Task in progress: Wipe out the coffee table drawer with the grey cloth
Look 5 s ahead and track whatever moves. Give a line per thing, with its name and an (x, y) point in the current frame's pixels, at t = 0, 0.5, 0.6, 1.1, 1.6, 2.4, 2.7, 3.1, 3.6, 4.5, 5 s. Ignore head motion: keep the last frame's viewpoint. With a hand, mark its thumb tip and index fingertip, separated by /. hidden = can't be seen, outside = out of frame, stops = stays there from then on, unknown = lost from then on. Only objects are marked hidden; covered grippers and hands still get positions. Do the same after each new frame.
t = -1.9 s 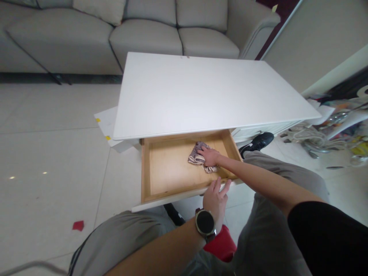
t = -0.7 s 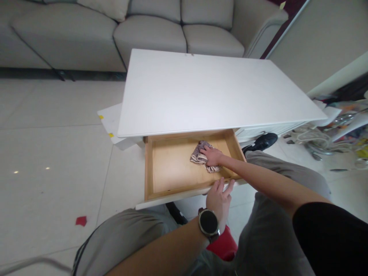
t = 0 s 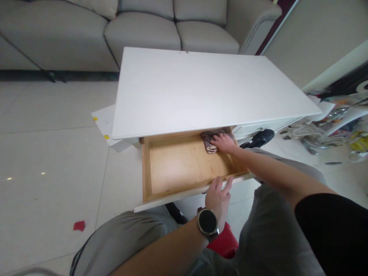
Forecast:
grey patterned cloth: (214, 140) (217, 163) (212, 152) (173, 148) (165, 154) (214, 145) stops
right hand: (216, 145)/(212, 144) (225, 169)/(214, 161) (217, 159)/(209, 150) (167, 159)/(163, 150) (168, 164)/(161, 157) (212, 152)/(212, 144) stops

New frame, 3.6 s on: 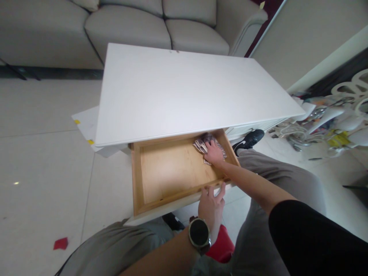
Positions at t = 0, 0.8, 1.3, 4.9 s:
grey patterned cloth: (208, 146) (208, 146) (208, 147) (213, 158)
right hand: (206, 154)/(206, 146) (206, 154)/(206, 146) (206, 154)/(205, 146) (212, 165)/(206, 151)

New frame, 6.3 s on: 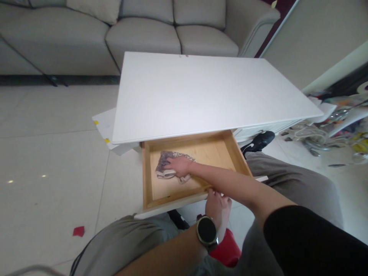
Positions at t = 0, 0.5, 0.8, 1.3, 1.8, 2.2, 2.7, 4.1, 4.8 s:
grey patterned cloth: (171, 165) (218, 154) (216, 154) (172, 161) (180, 153) (213, 144) (216, 167) (218, 168) (166, 171)
left hand: (227, 203)/(228, 202) (226, 203)/(227, 201) (226, 202)/(226, 202) (225, 203)/(226, 202) (224, 199)/(225, 198) (225, 200)/(224, 200) (225, 203)/(225, 203) (219, 200)/(219, 197) unknown
right hand: (175, 175)/(164, 170) (214, 161)/(214, 151) (211, 161)/(211, 152) (172, 172)/(166, 163) (181, 162)/(174, 153) (213, 152)/(209, 142) (225, 176)/(213, 168) (223, 158)/(220, 158) (168, 182)/(158, 174)

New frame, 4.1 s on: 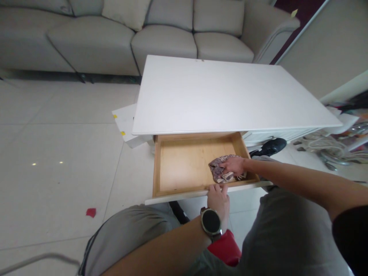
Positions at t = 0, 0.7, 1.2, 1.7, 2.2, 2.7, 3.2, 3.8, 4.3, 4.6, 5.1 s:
grey patterned cloth: (225, 169) (175, 165) (221, 146) (227, 164) (229, 144) (236, 138) (214, 141) (164, 156) (158, 178) (183, 152) (192, 154)
right hand: (230, 160)/(227, 160) (175, 176)/(167, 168) (216, 154)/(215, 144) (229, 173)/(222, 160) (233, 151)/(228, 151) (238, 144)/(234, 136) (210, 145)/(208, 134) (170, 163)/(158, 159) (166, 181)/(155, 184) (187, 157)/(174, 156) (242, 157)/(238, 151)

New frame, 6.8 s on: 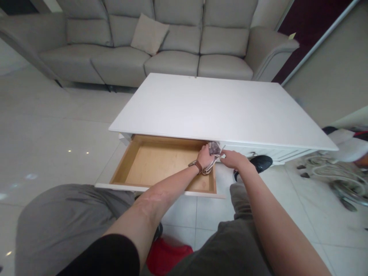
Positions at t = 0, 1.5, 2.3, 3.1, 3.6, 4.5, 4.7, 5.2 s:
grey patterned cloth: (213, 155) (200, 150) (153, 143) (135, 161) (134, 166) (190, 183) (203, 186) (147, 179)
left hand: (214, 155)/(213, 149) (203, 152)/(210, 150) (153, 142)/(158, 141) (127, 165)/(141, 159) (122, 169)/(137, 160) unknown
right hand: (221, 159)/(220, 155) (210, 161)/(210, 159) (207, 163)/(207, 160) (203, 163)/(204, 159) stops

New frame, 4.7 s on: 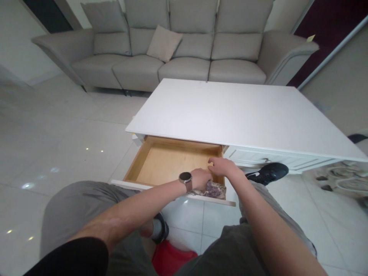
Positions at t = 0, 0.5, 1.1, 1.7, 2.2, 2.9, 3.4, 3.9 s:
grey patterned cloth: (212, 190) (157, 179) (143, 166) (141, 160) (142, 157) (135, 159) (118, 153) (132, 158)
left hand: (203, 191)/(208, 186) (152, 176)/(156, 175) (137, 169)/(138, 155) (142, 164)/(139, 151) (143, 163)/(139, 151) (138, 163)/(140, 154) (124, 149)/(124, 152) (136, 161)/(137, 159)

